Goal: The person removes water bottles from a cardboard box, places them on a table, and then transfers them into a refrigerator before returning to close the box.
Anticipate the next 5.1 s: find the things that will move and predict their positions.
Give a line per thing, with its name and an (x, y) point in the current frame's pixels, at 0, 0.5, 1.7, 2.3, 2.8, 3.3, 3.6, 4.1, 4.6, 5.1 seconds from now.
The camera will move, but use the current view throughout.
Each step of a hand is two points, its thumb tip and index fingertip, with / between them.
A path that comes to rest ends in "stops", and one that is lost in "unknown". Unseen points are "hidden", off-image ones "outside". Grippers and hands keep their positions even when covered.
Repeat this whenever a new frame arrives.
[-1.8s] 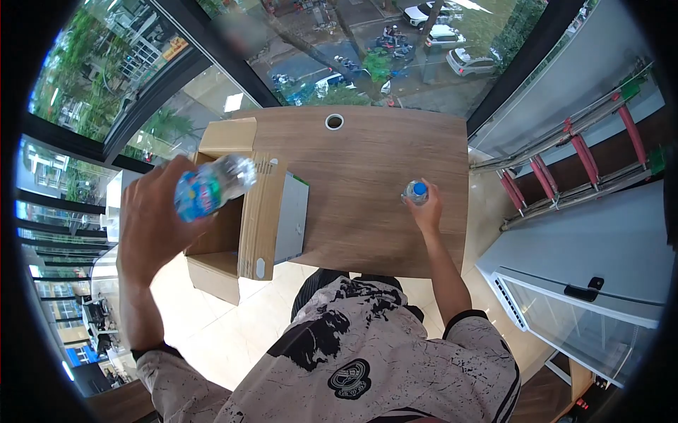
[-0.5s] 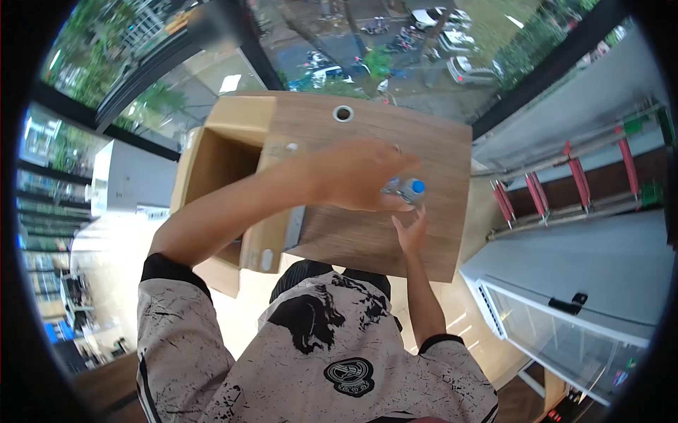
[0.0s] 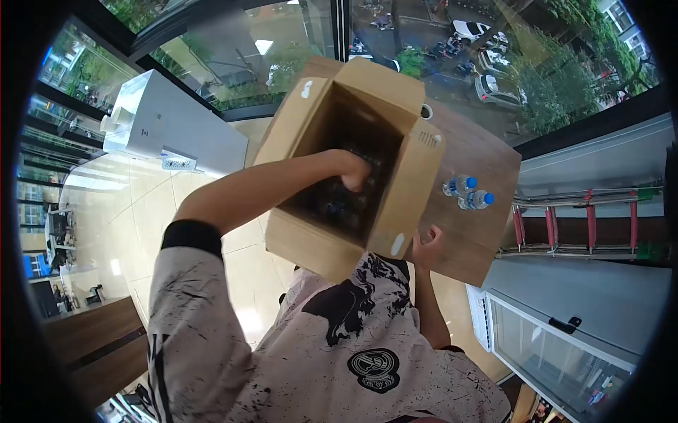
small water bottle with blue cap: hidden hidden (457, 250) (480, 247) (490, 214) stops
small water bottle with blue cap: hidden hidden hidden hidden hidden hidden (362, 172) (414, 247) (463, 245) (472, 232)
left hand: (357, 192)/(357, 181) (354, 159)/(359, 147) (445, 249)/(467, 213) (327, 190)/(333, 180) (331, 192)/(338, 180) (337, 181)/(348, 167) (339, 176)/(353, 147) (405, 236)/(408, 189) (335, 205)/(336, 193) (339, 206)/(340, 192)
right hand: (415, 230)/(433, 226) (419, 271)/(436, 277) (394, 273)/(449, 194) (464, 244)/(481, 237) (472, 212)/(497, 210) (460, 223)/(491, 227) (462, 218)/(505, 199) (374, 261)/(402, 205) (446, 238)/(464, 238) (457, 224)/(478, 229)

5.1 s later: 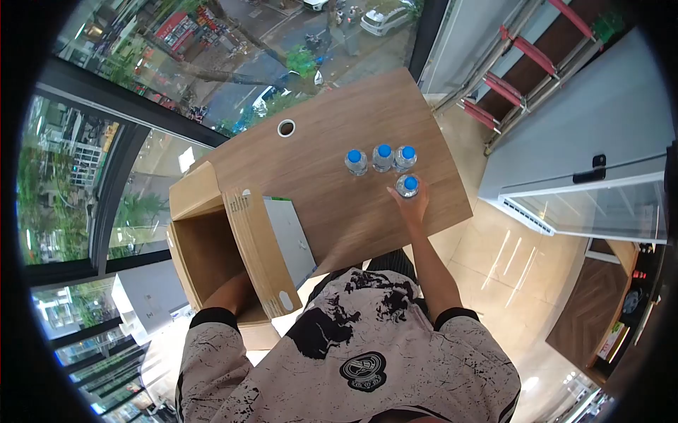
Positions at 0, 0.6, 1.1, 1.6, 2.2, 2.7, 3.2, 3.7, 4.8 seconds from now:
small water bottle with blue cap: hidden (170, 292) (243, 304) (367, 219) (364, 189) stops
small water bottle with blue cap: hidden hidden hidden hidden hidden (187, 260) (333, 219) (338, 191) hidden
left hand: (289, 261)/(284, 249) (194, 289)/(177, 258) (211, 279)/(207, 243) (280, 234)/(274, 224) (271, 247)/(263, 236) (214, 289)/(170, 249) (331, 221)/(322, 204) (342, 183)/(338, 184) (214, 286)/(186, 279)
right hand: (390, 191)/(414, 177) (292, 309)/(309, 239) (285, 299)/(291, 249) (357, 217)/(375, 202) (360, 233)/(382, 202) (370, 253)/(368, 231) (388, 243)/(390, 229) (393, 239)/(394, 229) (370, 248)/(376, 242)

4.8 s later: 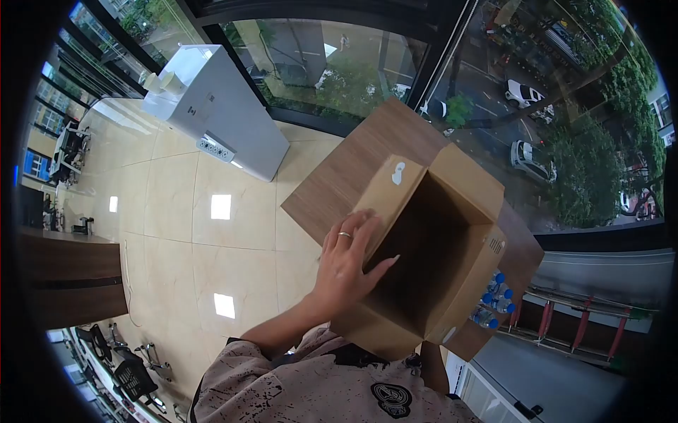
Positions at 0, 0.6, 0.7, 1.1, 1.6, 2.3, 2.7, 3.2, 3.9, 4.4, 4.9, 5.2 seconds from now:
small water bottle with blue cap: (485, 299) (485, 299) (485, 299) (485, 299) (485, 299) (485, 299) (485, 299) (485, 299) (485, 299) (476, 289) stops
small water bottle with blue cap: hidden hidden hidden hidden (469, 277) (469, 277) (469, 277) (469, 277) (471, 279) (462, 279) (462, 313) (476, 356)
open cardboard box: (422, 254) (434, 251) (435, 250) (429, 252) (410, 236) (411, 227) stops
left hand: (389, 258)/(379, 220) (389, 242)/(394, 210) (392, 238)/(397, 207) (394, 234)/(390, 202) (317, 228)/(322, 219) (409, 315)/(398, 301) (420, 316)/(415, 299) (427, 312)/(427, 296) (464, 286)/(482, 269) (456, 284)/(463, 272) (458, 314)/(465, 301) (470, 363)/(483, 344)
right hand: (411, 311)/(413, 310) (407, 302)/(409, 303) (406, 301)/(408, 302) (412, 304)/(413, 305) (424, 316)/(423, 319) (449, 319)/(448, 319) (460, 314)/(467, 310) (470, 314)/(490, 314) (483, 310)/(502, 307) (473, 291)/(486, 285) (475, 298)/(489, 292) (477, 354)/(479, 325)

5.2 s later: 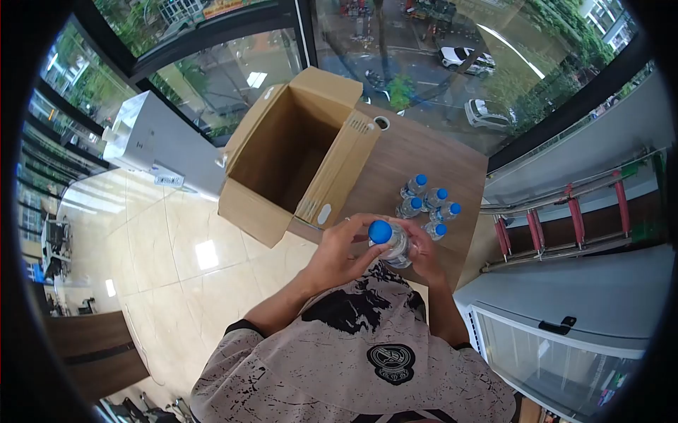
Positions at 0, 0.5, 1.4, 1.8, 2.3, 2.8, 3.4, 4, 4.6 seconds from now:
small water bottle with blue cap: (390, 242) (332, 220) (318, 199) (357, 206) (401, 225) stops
open cardboard box: (296, 153) (296, 153) (312, 160) (307, 161) (286, 148) (281, 151) stops
glass refrigerator door: (551, 360) (551, 360) (551, 360) (551, 360) (551, 360) (551, 360) (551, 360) (569, 373) (562, 371)
left hand: (381, 248)/(381, 220) (321, 206)/(326, 184) (255, 181)/(252, 161) (240, 174)/(241, 156) (225, 155)/(229, 140) (201, 150)/(197, 140) (466, 287)/(470, 281) (419, 243)/(412, 226) (412, 222)/(405, 201)
right hand: (403, 247)/(398, 220) (349, 254)/(336, 210) (330, 238)/(337, 186) (356, 244)/(374, 187) (389, 228)/(411, 224) (384, 238)/(407, 234) (483, 328)/(483, 331) (531, 322)/(539, 323) (537, 319)/(538, 319)

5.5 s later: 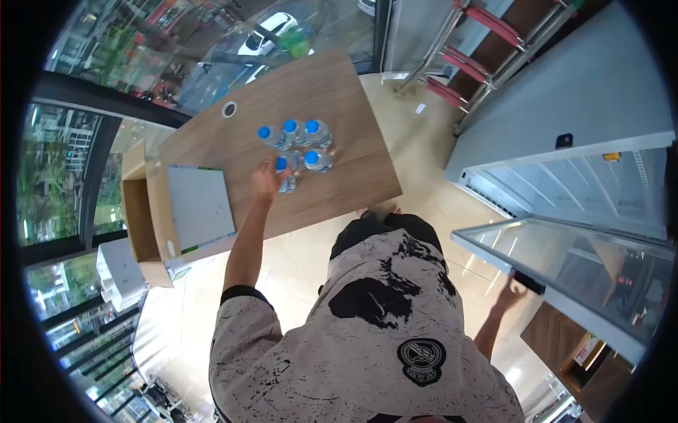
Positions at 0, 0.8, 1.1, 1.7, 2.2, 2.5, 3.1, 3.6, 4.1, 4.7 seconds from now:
small water bottle with blue cap: (318, 162) (318, 162) (319, 164) (542, 209) (575, 181) (573, 163) (570, 160) hidden hidden hidden
small water bottle with blue cap: (288, 165) (296, 188) (300, 205) (540, 212) (567, 175) (568, 154) (566, 142) hidden hidden hidden
small water bottle with blue cap: (285, 183) hidden hidden (525, 193) (558, 160) hidden hidden hidden hidden hidden
glass refrigerator door: (577, 270) (617, 292) stops
left hand: (288, 167)/(275, 160) (294, 190)/(281, 184) (296, 213)/(283, 209) (532, 223)/(537, 213) (563, 182)/(566, 175) (567, 154)/(568, 144) (567, 145)/(565, 131) (554, 199)/(563, 172) (443, 198)/(449, 185) (296, 137)/(284, 117)
right hand: (512, 272)/(523, 280) (367, 196)/(380, 174) (311, 174)/(318, 153) (539, 212)/(545, 202) (571, 180)/(579, 176) (566, 166)/(578, 157) (561, 165)/(578, 155) (529, 185)/(548, 192) (527, 165)/(537, 175) (318, 147)/(318, 126)

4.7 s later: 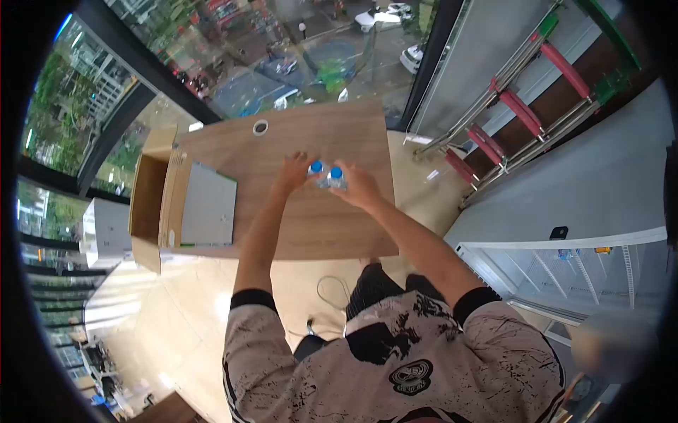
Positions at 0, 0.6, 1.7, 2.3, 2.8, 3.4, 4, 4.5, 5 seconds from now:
small water bottle with blue cap: (319, 173) (402, 217) (560, 262) (563, 255) (562, 251) (565, 251) (565, 254) hidden hidden
small water bottle with blue cap: (300, 171) hidden hidden hidden hidden hidden (560, 245) hidden hidden
small water bottle with blue cap: (337, 179) (465, 262) (568, 268) (569, 270) (569, 262) (566, 264) (571, 264) hidden hidden
left hand: (318, 174)/(312, 152) (396, 222)/(396, 209) (556, 268)/(561, 261) (561, 261)/(567, 253) (559, 258)/(562, 245) (558, 258)/(563, 244) (542, 278)/(559, 257) (445, 260)/(446, 250) (319, 211)/(305, 203)
right hand: (337, 191)/(342, 171) (470, 263)/(477, 259) (571, 269)/(575, 270) (571, 270)/(573, 274) (566, 263)/(573, 259) (565, 261)/(567, 263) (565, 273)/(569, 280) (428, 347)/(429, 348) (470, 332)/(470, 328)

